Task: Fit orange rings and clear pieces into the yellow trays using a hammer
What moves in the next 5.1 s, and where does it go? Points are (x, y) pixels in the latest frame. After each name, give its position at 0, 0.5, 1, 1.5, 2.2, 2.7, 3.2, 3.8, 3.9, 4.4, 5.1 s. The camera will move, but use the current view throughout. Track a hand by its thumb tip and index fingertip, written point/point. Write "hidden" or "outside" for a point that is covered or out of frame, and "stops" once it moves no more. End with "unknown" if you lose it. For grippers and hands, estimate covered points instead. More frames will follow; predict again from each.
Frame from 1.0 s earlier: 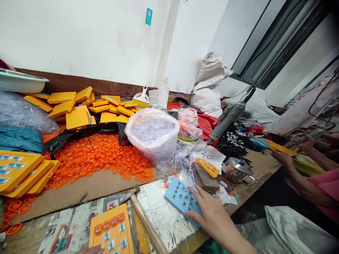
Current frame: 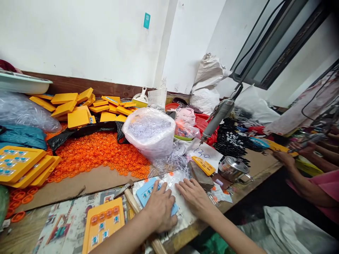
light blue tray: (154, 197) (157, 206) stops
yellow tray with orange rings: (105, 228) (105, 228) (105, 228) (105, 228) (105, 228) (105, 228) (105, 228) (123, 211) (117, 215) (119, 218) (119, 218)
white notepad: hidden (182, 169) (133, 181) (104, 183) (103, 185) (105, 182) (107, 179) outside outside outside outside
black pen: hidden hidden hidden hidden hidden hidden (199, 190) (104, 243) (109, 238) (81, 241) (76, 252)
left hand: (180, 217)/(175, 201) (172, 180)/(176, 187) (131, 173)/(128, 165) (104, 175)/(98, 166) (102, 179)/(95, 170) (100, 178)/(95, 167) (96, 175)/(100, 165) outside/(25, 233) outside/(9, 248) outside outside
right hand: (182, 193)/(177, 189) (186, 168)/(184, 166) (182, 153)/(182, 148) (173, 174)/(174, 167) (181, 181)/(182, 175) unknown

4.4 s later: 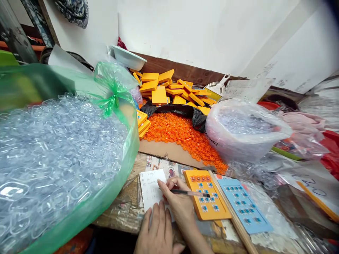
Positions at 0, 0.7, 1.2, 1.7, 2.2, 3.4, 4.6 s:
black pen: (186, 193) (183, 198) (177, 197) (178, 196) (180, 197) (177, 197) (181, 210)
left hand: (182, 235)/(168, 211) (181, 238)/(166, 213) (167, 231)/(163, 217) (168, 231)/(162, 217) (164, 229)/(163, 217) (168, 233)/(163, 218) (167, 238)/(163, 218)
right hand: (160, 180)/(170, 190) (163, 184)/(171, 199) (157, 186)/(166, 200) (160, 185)/(167, 200) (163, 185)/(169, 199) (158, 188)/(166, 201) (159, 190)/(168, 207)

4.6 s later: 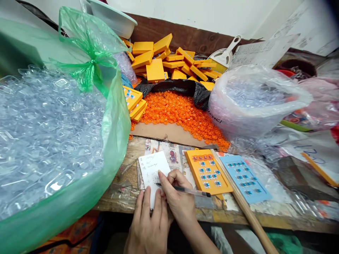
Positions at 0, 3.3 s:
right hand: (160, 173)/(170, 188) (259, 198)/(255, 188)

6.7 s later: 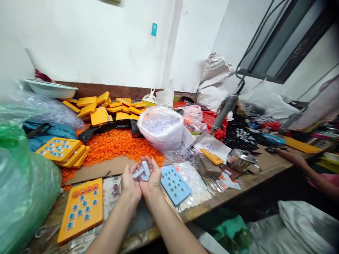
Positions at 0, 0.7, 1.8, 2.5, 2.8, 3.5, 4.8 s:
light blue tray: (174, 184) (172, 184) hidden (136, 203) stops
wooden-handled hammer: (164, 195) (164, 195) (164, 195) (164, 192) (151, 200) (154, 198) (156, 196)
handful of small pale blue and clear pieces: (142, 171) (126, 160) stops
left hand: (131, 165)/(140, 161) (112, 169)/(111, 165) (120, 175)/(124, 171) (126, 176)/(127, 174) (125, 192)/(128, 176) (123, 186)/(123, 172) (129, 188)/(128, 171)

